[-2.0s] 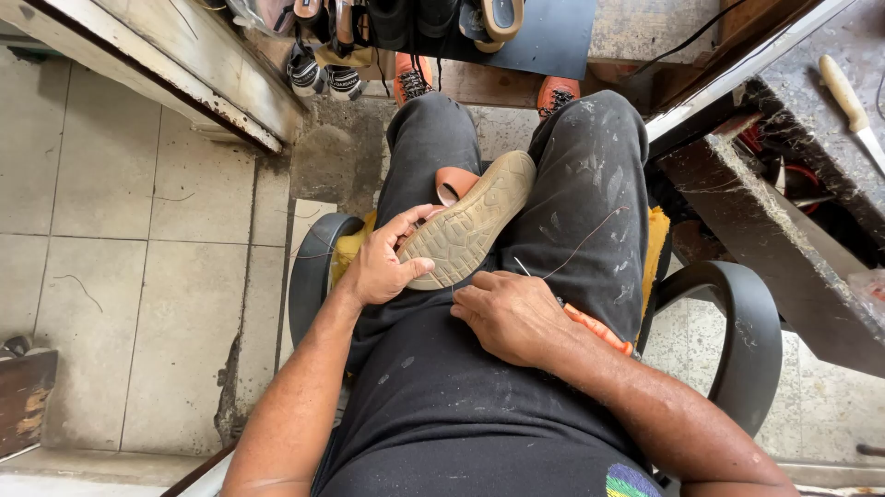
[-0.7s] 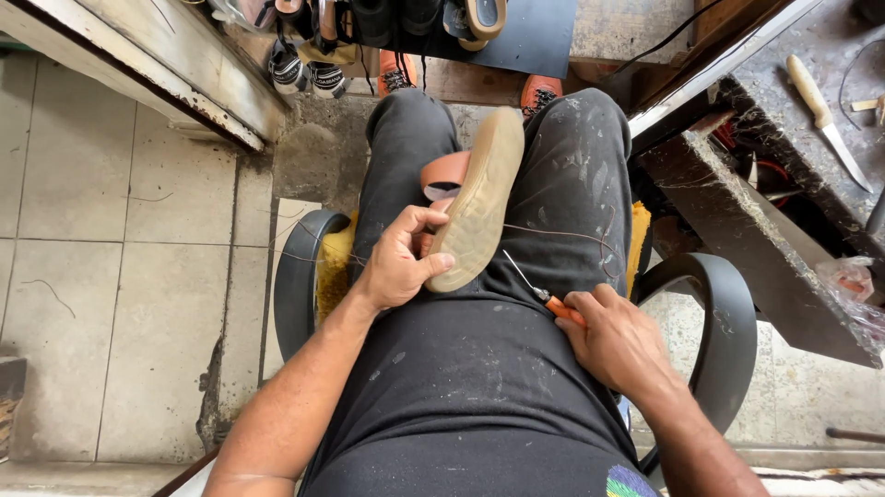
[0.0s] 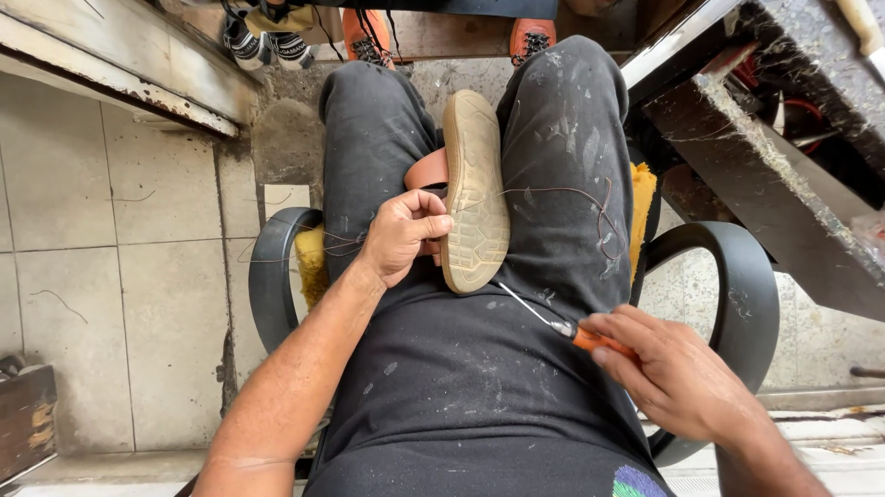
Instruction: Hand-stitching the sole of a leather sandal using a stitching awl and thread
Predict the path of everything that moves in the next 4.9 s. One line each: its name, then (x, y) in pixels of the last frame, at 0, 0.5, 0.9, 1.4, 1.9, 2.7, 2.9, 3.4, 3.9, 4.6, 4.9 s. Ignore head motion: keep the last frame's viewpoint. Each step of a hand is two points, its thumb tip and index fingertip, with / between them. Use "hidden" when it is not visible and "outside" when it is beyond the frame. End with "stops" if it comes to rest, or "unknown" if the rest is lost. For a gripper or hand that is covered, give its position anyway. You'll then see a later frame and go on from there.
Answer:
brown leather sandal with tan sole: (472, 191) (470, 191) (469, 190) (470, 189) (486, 181) (487, 169) (486, 165) (492, 172) (486, 166) (482, 172) (493, 174)
orange-handled stitching awl: (581, 335) (522, 285) (518, 284) (526, 278) (580, 273) (552, 241) (541, 236) (518, 232) (526, 219) (538, 200) (557, 185)
thin brown stitching thread: (526, 191) (512, 176) (491, 177) (479, 172) (447, 155) (316, 170) (320, 165) (327, 165) (325, 158) (272, 173) (252, 223)
left hand: (453, 223)/(440, 218) (450, 226)/(444, 214) (451, 228)/(445, 215) (456, 233)/(451, 218) (487, 262)/(485, 193) (484, 254)/(493, 189) (483, 257)/(493, 193) (482, 250)/(490, 192) (479, 251)/(489, 190) (489, 231)/(478, 162) (491, 214)/(481, 148)
right hand: (597, 352)/(580, 334) (531, 300)/(516, 272) (526, 300)/(512, 274) (529, 285)/(516, 268) (595, 283)/(574, 255) (583, 250)/(544, 224) (571, 244)/(535, 222) (545, 237)/(503, 220) (534, 237)/(492, 217) (560, 212)/(538, 193) (576, 203)/(552, 182)

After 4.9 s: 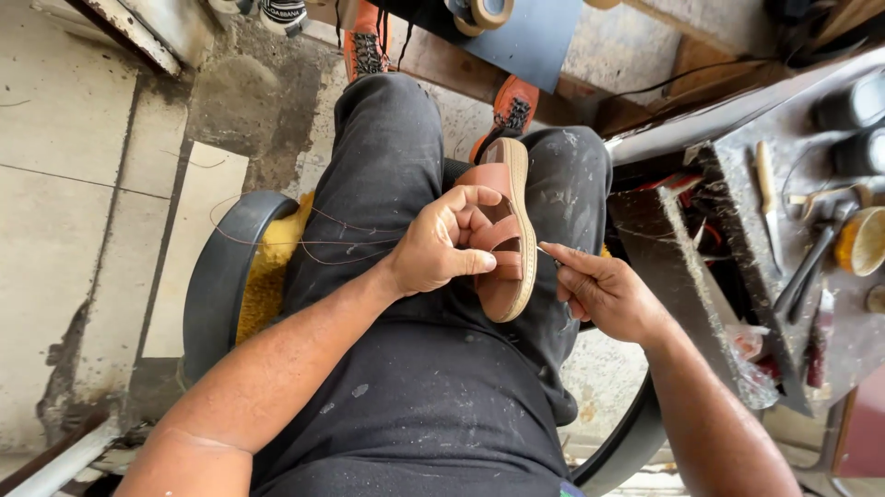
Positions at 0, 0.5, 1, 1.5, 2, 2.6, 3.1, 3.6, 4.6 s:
brown leather sandal with tan sole: (503, 228) (484, 232) (468, 234) (528, 251) (526, 255) (521, 259) (518, 258) (516, 255) (503, 248)
orange-handled stitching awl: (546, 251) (509, 270) hidden hidden hidden hidden hidden hidden (633, 324)
thin brown stitching thread: (353, 243) (340, 248) (327, 251) (379, 241) (473, 270) (462, 259) (491, 297) (391, 254) (388, 256)
left hand: (493, 265)/(496, 200) (476, 277)/(468, 230) (458, 284)/(455, 241) (489, 273)/(507, 244) (452, 271)/(459, 262) (447, 255)/(445, 252) (459, 261)/(474, 270) (517, 300)/(510, 262) (528, 331)/(485, 288)
right hand: (562, 272)/(544, 248) (525, 291)/(508, 262) (494, 286)/(486, 277) (564, 271)/(559, 277) (563, 274)/(559, 282) (556, 280)/(555, 290) (554, 276)/(550, 287) (543, 279)/(547, 290) (519, 300)/(576, 301)

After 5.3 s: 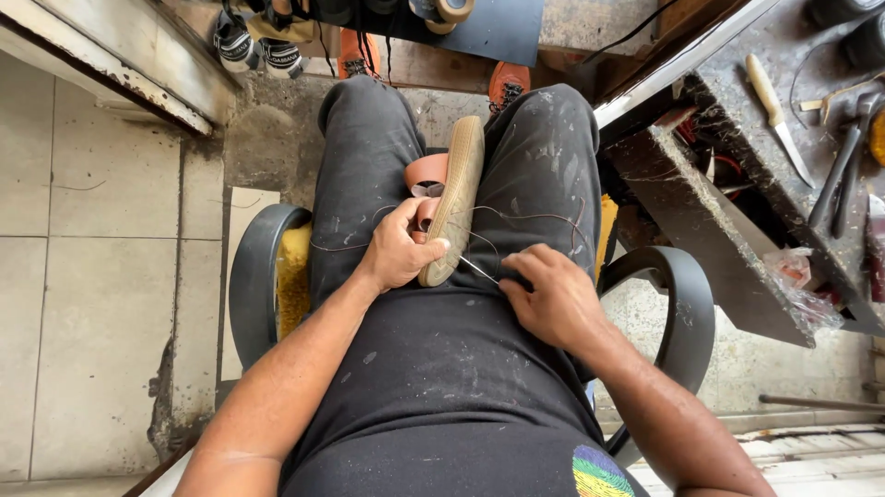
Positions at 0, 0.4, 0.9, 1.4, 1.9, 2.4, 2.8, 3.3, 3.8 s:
brown leather sandal with tan sole: (449, 200) (454, 201) (446, 199) (452, 199) (458, 202) (455, 203) (455, 198) (458, 210) (464, 217)
orange-handled stitching awl: (501, 286) (502, 286) (508, 298) (532, 306) stops
thin brown stitching thread: (505, 215) (506, 215) (499, 211) (486, 209) (499, 215) (487, 211) (501, 181) (498, 249) (350, 240)
left hand: (445, 247)/(434, 207) (446, 246)/(436, 207) (438, 232)/(427, 214) (442, 239)/(432, 213) (449, 245)/(438, 221) (452, 248)/(440, 222) (454, 254)/(426, 226) (443, 262)/(407, 217) (130, 243)/(95, 224)
right hand: (501, 286)/(504, 263) (486, 290)/(503, 276) (516, 302)/(517, 301) (507, 227)/(525, 220) (561, 272)/(550, 244) (502, 229)/(493, 164) (492, 232)/(490, 212) (585, 335)/(576, 334) (519, 331)/(512, 348)

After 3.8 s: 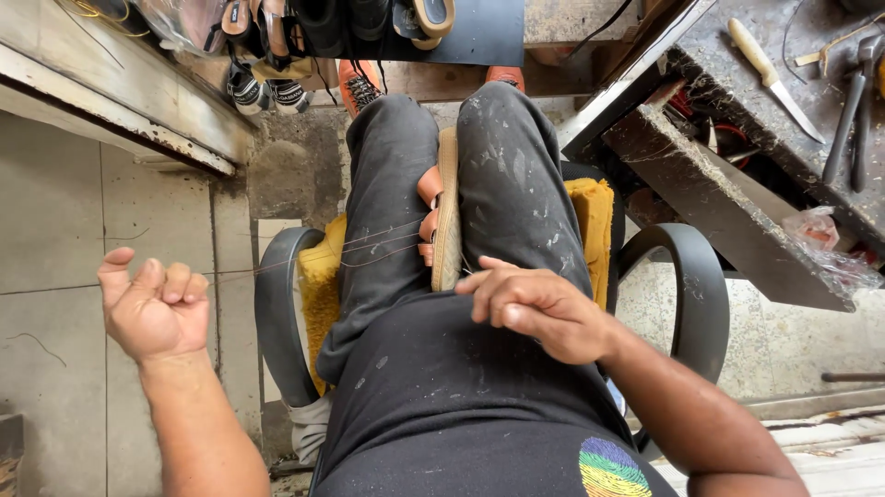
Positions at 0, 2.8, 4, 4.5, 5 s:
brown leather sandal with tan sole: (441, 211) (417, 207) (424, 184) (454, 195) (460, 192)
orange-handled stitching awl: (528, 292) (528, 292) (540, 289) (547, 280) (544, 290)
thin brown stitching thread: (346, 247) (438, 227) (516, 196) stops
left hand: (160, 274)/(129, 260) (407, 241)/(404, 200) (400, 235)/(399, 194) (442, 232)/(431, 203) (447, 207)/(444, 199)
right hand: (503, 313)/(503, 331) (198, 159)/(313, 180) (557, 314)/(549, 288) (562, 301)/(554, 274) (556, 311)/(547, 287)

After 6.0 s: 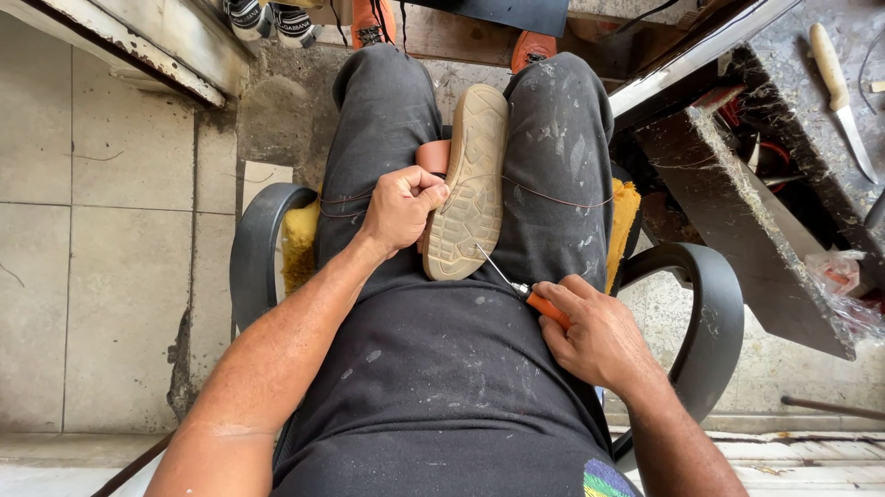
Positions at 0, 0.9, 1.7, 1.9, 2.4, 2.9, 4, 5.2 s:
brown leather sandal with tan sole: (466, 182) (467, 180) (464, 181) (462, 182) (462, 184) (487, 183) (481, 176) (505, 175)
orange-handled stitching awl: (536, 300) (542, 304) (504, 283) (502, 281) (481, 260) (560, 284) (506, 252) hidden
thin brown stitching thread: (536, 193) (536, 193) (536, 193) (536, 193) (536, 193) (525, 192) (502, 182) (373, 209)
left hand: (448, 187)/(449, 182) (444, 228)/(443, 187) (440, 235)/(444, 192) (439, 235)/(442, 192) (443, 246)/(446, 194) (461, 265)/(474, 193) (466, 265)/(483, 188) (491, 270)/(493, 224)
right hand: (545, 322)/(535, 292) (549, 327)/(537, 292) (511, 299)/(500, 274) (511, 299)/(503, 275) (507, 269)/(488, 269) (580, 295)/(555, 273) (536, 268)/(497, 240) (512, 266)/(511, 250)

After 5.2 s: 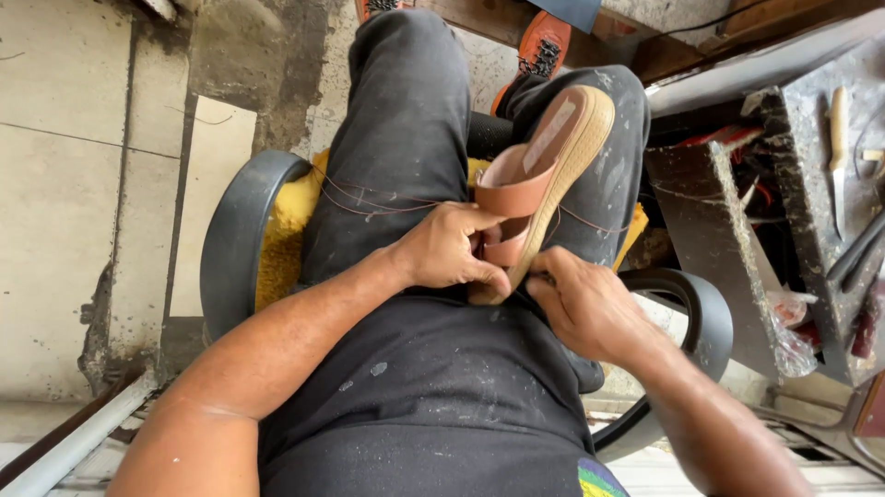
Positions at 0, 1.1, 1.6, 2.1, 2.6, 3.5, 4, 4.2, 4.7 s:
brown leather sandal with tan sole: (538, 189) (527, 247) (522, 248) (527, 252) (527, 252) (503, 244) (469, 224) stops
orange-handled stitching awl: hidden hidden hidden hidden hidden hidden (547, 295) (508, 299) hidden
thin brown stitching thread: (394, 207) (414, 221) (469, 232) (422, 239) (437, 236) (398, 238) (535, 208) (527, 204) (533, 218)
left hand: (510, 287)/(514, 238) (503, 246)/(524, 217) (421, 207)/(424, 208) (524, 268)/(519, 260) (547, 292)/(539, 267) (536, 325)/(475, 276) (479, 274)/(465, 221) (466, 270)/(448, 223) (470, 280)/(450, 223)
right hand: (532, 287)/(531, 268) (570, 269)/(566, 269) (570, 271)/(563, 273) (570, 272)/(559, 272) (566, 273)/(560, 280) (517, 274)/(543, 278) (541, 326)/(556, 280) (508, 314)/(525, 281) (501, 277)/(504, 266)

